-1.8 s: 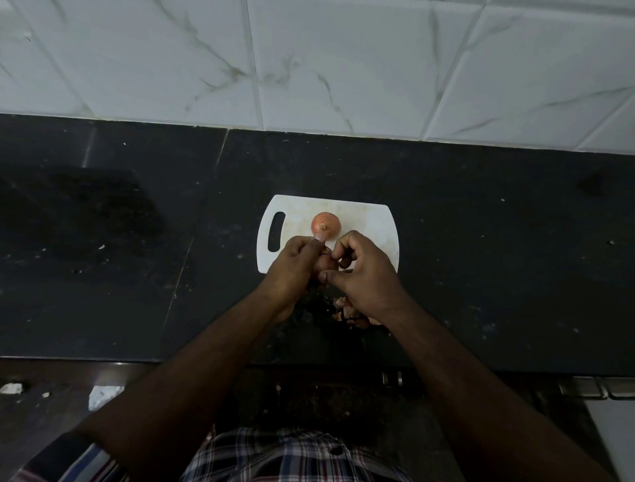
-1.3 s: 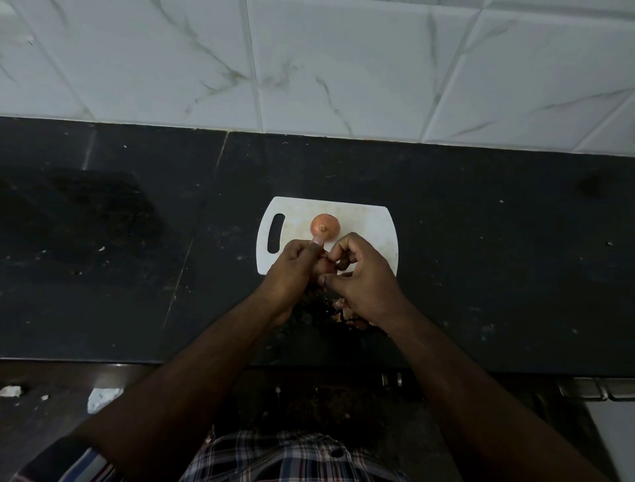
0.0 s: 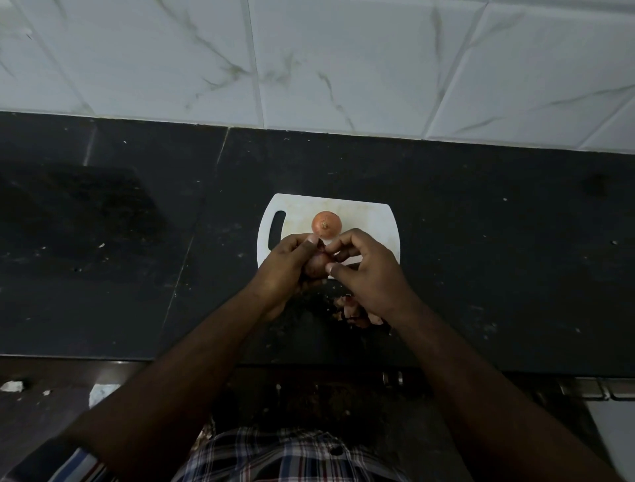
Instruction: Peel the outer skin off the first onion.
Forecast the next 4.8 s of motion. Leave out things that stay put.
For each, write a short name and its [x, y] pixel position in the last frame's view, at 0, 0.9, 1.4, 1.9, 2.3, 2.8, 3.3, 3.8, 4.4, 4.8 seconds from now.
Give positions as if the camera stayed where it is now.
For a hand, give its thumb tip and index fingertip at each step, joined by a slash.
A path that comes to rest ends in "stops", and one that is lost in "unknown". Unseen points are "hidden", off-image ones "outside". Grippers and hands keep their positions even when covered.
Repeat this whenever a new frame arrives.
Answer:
left hand: [315, 236]/[325, 245] [313, 234]/[324, 239] [314, 238]/[325, 243] [313, 239]/[322, 242] [321, 233]/[325, 240] [309, 242]/[317, 244] [318, 242]/[328, 244] [315, 236]/[322, 243] [309, 214]/[327, 254] [313, 216]/[333, 258]
right hand: [329, 264]/[331, 251] [333, 261]/[342, 245] [338, 258]/[338, 252] [338, 264]/[338, 255] [335, 259]/[333, 255] [355, 280]/[340, 280] [318, 285]/[330, 257] [321, 274]/[329, 255] [317, 268]/[328, 256] [317, 269]/[325, 253]

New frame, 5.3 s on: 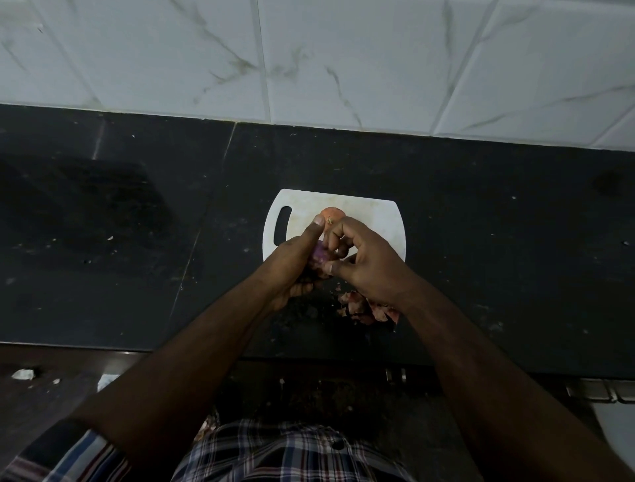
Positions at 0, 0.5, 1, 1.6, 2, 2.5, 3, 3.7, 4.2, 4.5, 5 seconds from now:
left hand: [319, 214]/[336, 257] [321, 217]/[337, 259] [318, 215]/[335, 258] [321, 223]/[334, 263] [319, 220]/[330, 253] [325, 240]/[317, 238] [319, 248]/[317, 243] [330, 244]/[320, 235] stops
right hand: [324, 266]/[331, 249] [325, 268]/[332, 256] [324, 267]/[330, 252] [326, 277]/[330, 263] [336, 257]/[341, 245] [338, 254]/[343, 245] [370, 271]/[356, 266] [349, 248]/[342, 238] [348, 245]/[342, 231] [351, 250]/[344, 239] [350, 249]/[344, 234]

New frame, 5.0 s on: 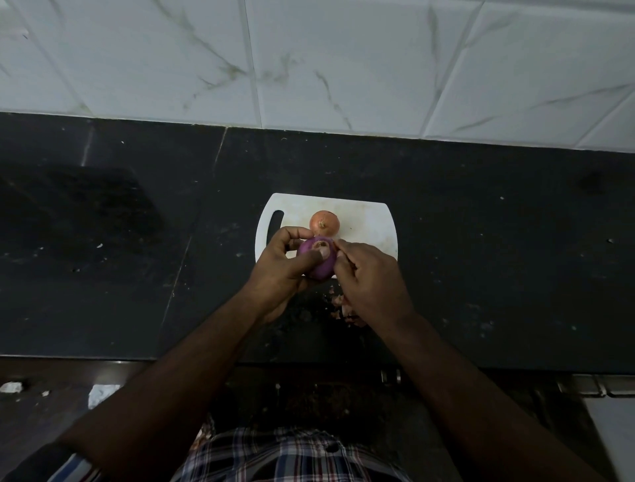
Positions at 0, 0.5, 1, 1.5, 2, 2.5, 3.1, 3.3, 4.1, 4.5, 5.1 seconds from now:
red onion: [317, 258] [318, 258] [318, 259] [318, 260] [318, 260] [317, 260] [321, 260] [319, 262] [317, 273] stops
left hand: [327, 248]/[316, 236] [320, 243]/[323, 233] [322, 251]/[323, 235] [323, 254]/[325, 237] [322, 252]/[323, 236] [319, 252]/[319, 236] [328, 251]/[323, 236] [316, 252]/[322, 239] [313, 262]/[321, 247] [328, 263]/[326, 244] [329, 263]/[325, 243]
right hand: [341, 252]/[336, 237] [340, 252]/[333, 235] [338, 255]/[332, 237] [337, 261]/[334, 243] [339, 253]/[332, 237] [346, 249]/[339, 233] [348, 255]/[349, 239] [360, 268]/[357, 255] [352, 256]/[347, 257] [337, 266]/[334, 259] [342, 259]/[336, 255]

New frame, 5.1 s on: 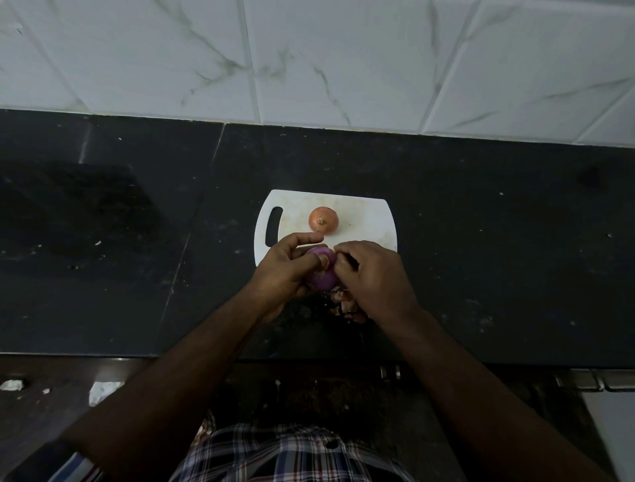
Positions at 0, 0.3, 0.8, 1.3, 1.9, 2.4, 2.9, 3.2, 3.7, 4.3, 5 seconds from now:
red onion: [320, 269] [319, 268] [314, 265] [317, 263] [323, 260] [319, 260] [320, 261] [318, 256] [318, 258] [317, 259] [320, 265]
left hand: [328, 259]/[324, 239] [333, 260]/[322, 236] [313, 260]/[314, 238] [320, 254]/[319, 234] [322, 253]/[320, 231] [308, 230]/[324, 243] [312, 230]/[325, 246] [311, 222]/[324, 244] [311, 225]/[325, 250] [309, 229]/[320, 253] [317, 233]/[322, 257]
right hand: [341, 255]/[335, 251] [338, 250]/[333, 236] [365, 270]/[350, 261] [340, 251]/[330, 242] [348, 245]/[336, 237] [311, 275]/[322, 239] [309, 277]/[327, 254] [310, 268]/[325, 242] [311, 271]/[329, 245] [313, 271]/[331, 249] [314, 279]/[324, 250]

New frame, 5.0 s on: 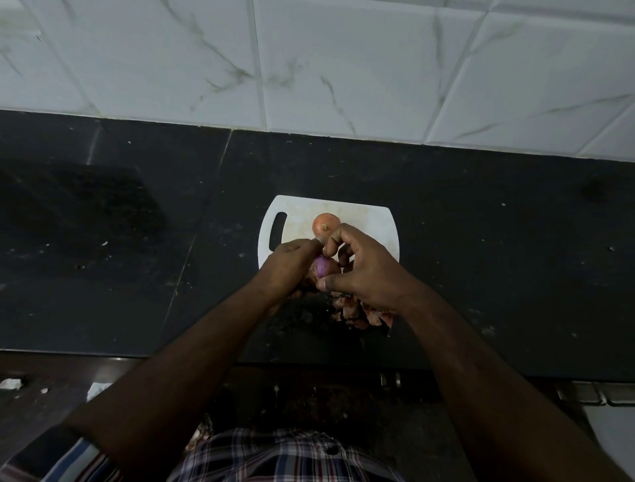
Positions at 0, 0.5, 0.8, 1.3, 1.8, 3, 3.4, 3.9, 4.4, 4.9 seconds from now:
red onion: [323, 270] [323, 270] [322, 271] [322, 269] [320, 269] [314, 264] [315, 264] [317, 265] [306, 262] [315, 266]
left hand: [321, 239]/[326, 262] [322, 240]/[327, 265] [322, 240]/[324, 268] [323, 237]/[325, 266] [319, 239]/[323, 263] [308, 248]/[323, 271] [313, 251]/[326, 271] [311, 246]/[324, 270] [302, 247]/[322, 257] [316, 249]/[332, 251]
right hand: [317, 284]/[328, 255] [319, 285]/[330, 260] [319, 283]/[332, 260] [318, 282]/[335, 258] [318, 280]/[327, 256] [328, 256]/[322, 236] [330, 256]/[327, 245] [333, 257]/[328, 238] [345, 270]/[339, 260] [311, 284]/[321, 244]

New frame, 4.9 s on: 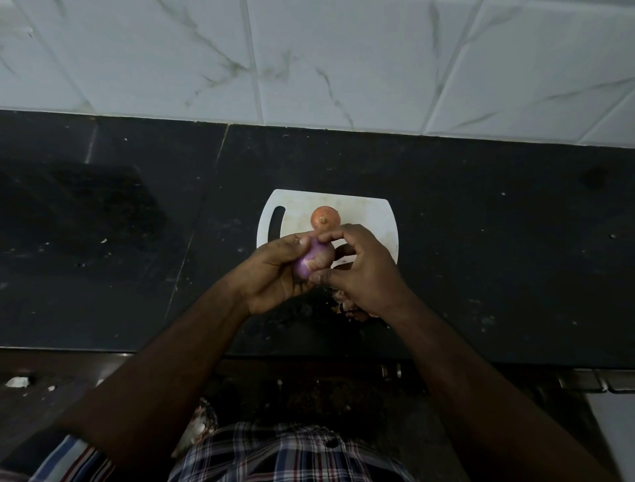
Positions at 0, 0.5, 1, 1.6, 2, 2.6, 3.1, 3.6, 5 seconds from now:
red onion: [314, 258] [314, 257] [316, 256] [314, 253] [314, 257] [311, 250] [316, 255] [319, 254] [304, 247]
left hand: [313, 241]/[331, 244] [313, 232]/[329, 239] [317, 231]/[334, 241] [312, 227]/[331, 235] [315, 231]/[328, 239] [308, 228]/[323, 234] [317, 230]/[333, 240] [321, 227]/[334, 240] [301, 225]/[320, 246]
right hand: [309, 277]/[319, 237] [311, 278]/[324, 250] [315, 274]/[322, 248] [318, 264]/[328, 250] [332, 252]/[324, 243] [339, 266]/[326, 246] [321, 267]/[327, 244] [322, 265]/[331, 245] [339, 282]/[327, 277]

